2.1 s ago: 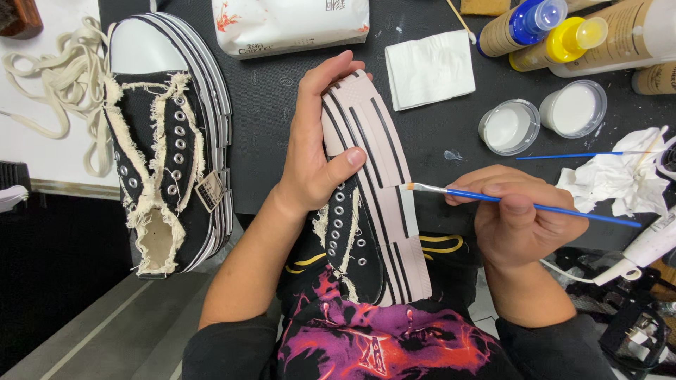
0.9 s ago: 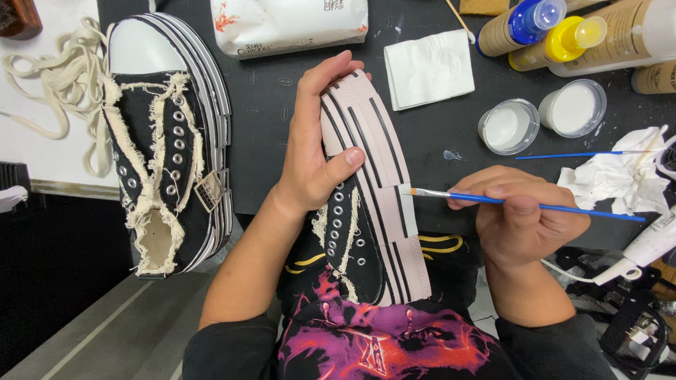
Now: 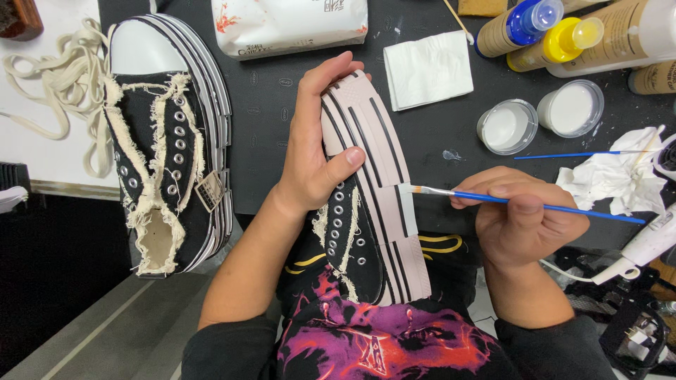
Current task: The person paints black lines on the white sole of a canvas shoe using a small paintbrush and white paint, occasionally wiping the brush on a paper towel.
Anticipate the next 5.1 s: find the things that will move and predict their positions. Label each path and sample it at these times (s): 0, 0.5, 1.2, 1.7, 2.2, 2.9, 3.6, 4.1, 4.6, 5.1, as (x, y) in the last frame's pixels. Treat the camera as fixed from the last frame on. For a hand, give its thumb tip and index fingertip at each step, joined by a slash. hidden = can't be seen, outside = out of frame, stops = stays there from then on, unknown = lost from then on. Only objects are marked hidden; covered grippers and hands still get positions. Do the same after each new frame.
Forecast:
blue flat-tipped paintbrush: (525, 205) (534, 211) (521, 213) (528, 211) (532, 210) (523, 204) (525, 208) (522, 213) (529, 211) (526, 223)
right hand: (531, 201)/(493, 192) (537, 208)/(501, 195) (516, 211)/(489, 196) (524, 208)/(494, 195) (531, 209)/(503, 195) (522, 199)/(492, 189) (522, 203)/(491, 189) (520, 208)/(491, 196) (529, 211)/(497, 197) (520, 220)/(495, 205)

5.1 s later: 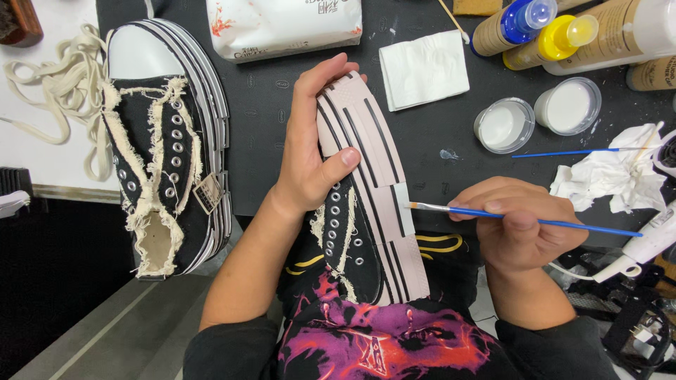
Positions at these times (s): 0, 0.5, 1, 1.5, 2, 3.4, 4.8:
blue flat-tipped paintbrush: (524, 220) (518, 219) (524, 219) (524, 223) (521, 228) (523, 231) (525, 237)
right hand: (518, 217)/(493, 202) (512, 216)/(486, 202) (519, 215)/(492, 205) (521, 220)/(492, 209) (518, 226)/(491, 214) (515, 229)/(491, 221) (526, 231)/(495, 226)

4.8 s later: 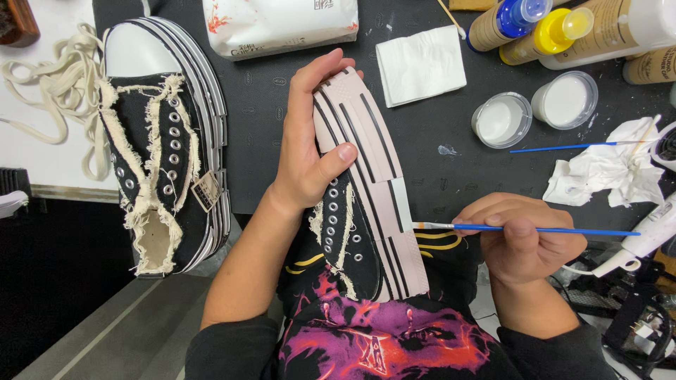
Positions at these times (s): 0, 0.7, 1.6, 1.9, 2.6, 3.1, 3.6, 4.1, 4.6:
blue flat-tipped paintbrush: (525, 229) (529, 199) (498, 198) (486, 207) (497, 221) (521, 213) (521, 270) (478, 268) (478, 288)
right hand: (525, 223)/(494, 220) (491, 200)/(477, 203) (446, 204)/(452, 210) (432, 216)/(444, 212) (428, 215)/(441, 204) (435, 201)/(453, 188) (494, 264)/(495, 231) (444, 272)/(454, 231) (443, 292)/(451, 251)

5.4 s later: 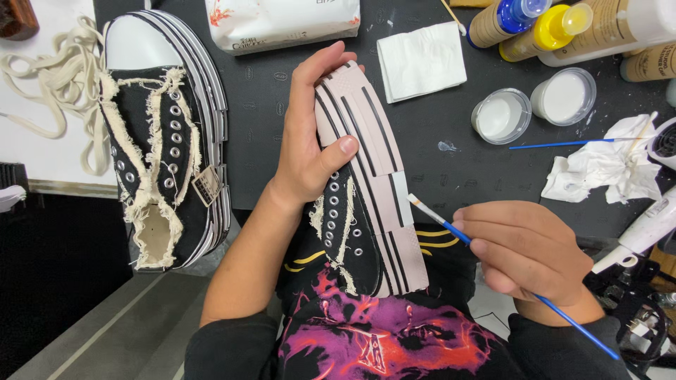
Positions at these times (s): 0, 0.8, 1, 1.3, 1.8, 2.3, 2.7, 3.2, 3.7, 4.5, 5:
blue flat-tipped paintbrush: (513, 275) (544, 295) (607, 172) (559, 145) (610, 124) (600, 210) (506, 242) (486, 247) (488, 249) (482, 266) (483, 274)
right hand: (482, 281)/(477, 241) (531, 289)/(521, 253) (580, 140)/(566, 143) (542, 114)/(532, 133) (593, 112)/(568, 128) (651, 222)/(596, 206) (505, 249)/(490, 216) (470, 245)/(468, 221) (474, 251)/(474, 222) (465, 263)/(463, 235) (460, 272)/(460, 241)

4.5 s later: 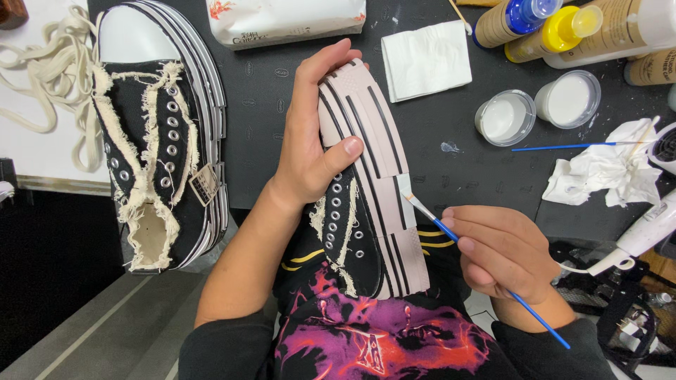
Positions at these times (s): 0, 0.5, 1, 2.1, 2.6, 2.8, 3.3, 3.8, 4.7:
blue flat-tipped paintbrush: (486, 269) (486, 278) (488, 289) (525, 209) (516, 189) (517, 198) (601, 138) (572, 134) (525, 205)
small clear plastic cup of white paint: (505, 117) (505, 117) (505, 117) (505, 117) (505, 117) (505, 117) (505, 117) (492, 130) (494, 125)
right hand: (469, 266)/(466, 237) (464, 276)/(463, 243) (460, 286)/(461, 255) (527, 214)/(494, 196) (521, 188)/(487, 191) (524, 195)/(486, 200) (590, 122)/(567, 133) (562, 112)/(540, 124) (545, 211)/(503, 200)

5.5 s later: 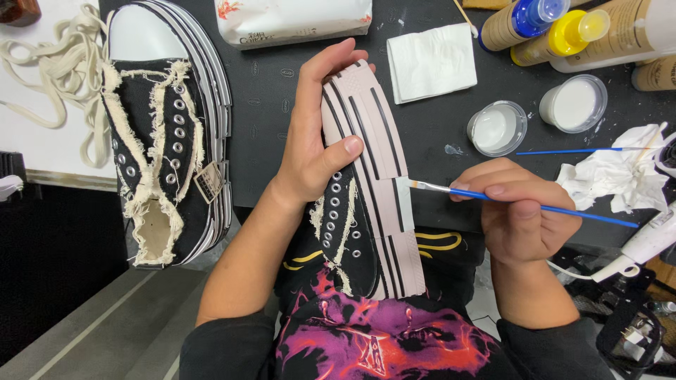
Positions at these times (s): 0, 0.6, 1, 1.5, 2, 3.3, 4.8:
blue flat-tipped paintbrush: (521, 203) (521, 211) (521, 209) (522, 214) (520, 214) (523, 234) (524, 241)
right hand: (526, 208)/(496, 191) (528, 218)/(495, 198) (529, 217)/(495, 197) (528, 222)/(497, 202) (526, 223)/(496, 199) (523, 242)/(493, 215) (515, 247)/(488, 222)

